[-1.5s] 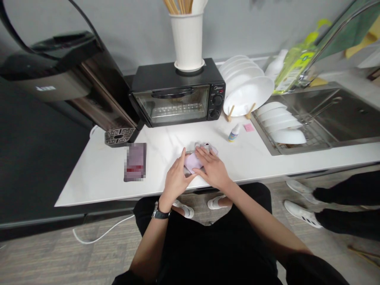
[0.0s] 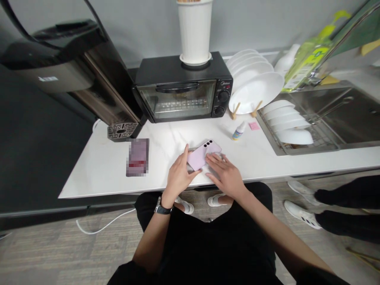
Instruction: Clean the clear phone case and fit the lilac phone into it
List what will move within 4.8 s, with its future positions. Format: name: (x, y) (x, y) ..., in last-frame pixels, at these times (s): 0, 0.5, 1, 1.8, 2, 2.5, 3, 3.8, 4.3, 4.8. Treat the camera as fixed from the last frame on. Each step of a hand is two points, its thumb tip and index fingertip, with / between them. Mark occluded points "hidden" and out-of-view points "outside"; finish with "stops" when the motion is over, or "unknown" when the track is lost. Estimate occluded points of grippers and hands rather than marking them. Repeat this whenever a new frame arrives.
small grey cleaning cloth: (214, 158) (197, 163) (194, 158) (212, 156) (210, 144) (219, 147) (211, 159) (211, 143) (217, 146) (216, 150)
right hand: (206, 174)/(203, 158) (191, 185)/(188, 168) (185, 179)/(185, 158) (205, 171)/(202, 155) (199, 159)/(200, 145) (208, 160)/(209, 146) (204, 176)/(203, 157) (201, 159)/(202, 144) (208, 161)/(207, 147) (207, 167)/(206, 151)

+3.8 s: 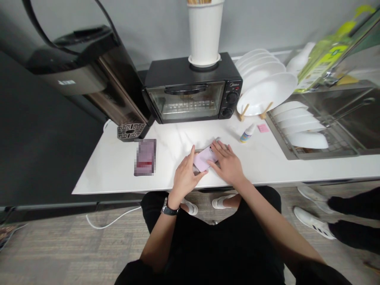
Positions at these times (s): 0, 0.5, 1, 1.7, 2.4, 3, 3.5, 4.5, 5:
small grey cleaning cloth: (218, 145) (224, 148) (223, 152) (221, 147) (213, 148) (206, 151) (207, 147) (218, 147) (220, 150)
right hand: (208, 161)/(209, 146) (215, 163)/(214, 148) (214, 169)/(213, 153) (209, 161)/(212, 146) (201, 165)/(205, 147) (196, 171)/(197, 152) (197, 166)/(199, 148) (207, 164)/(209, 145) (210, 167)/(210, 149)

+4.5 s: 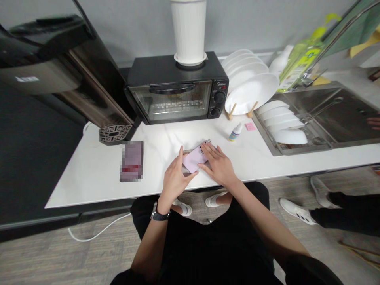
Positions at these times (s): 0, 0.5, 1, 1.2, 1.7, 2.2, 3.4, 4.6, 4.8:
small grey cleaning cloth: (208, 147) (210, 151) (205, 158) (204, 146) (208, 145) (210, 151) (188, 160) (211, 147) (192, 159)
left hand: (197, 172)/(182, 145) (197, 171)/(182, 145) (196, 171)/(182, 145) (195, 171)/(181, 146) (196, 171)/(182, 145) (195, 173)/(196, 159) (186, 169)/(190, 165) (189, 169)/(194, 160) (186, 169)/(191, 164)
right hand: (198, 165)/(199, 146) (201, 168)/(201, 149) (198, 176)/(197, 156) (191, 165)/(194, 146) (197, 163)/(199, 145) (212, 162)/(202, 149) (195, 178)/(185, 160) (210, 165)/(203, 144) (198, 176)/(189, 157)

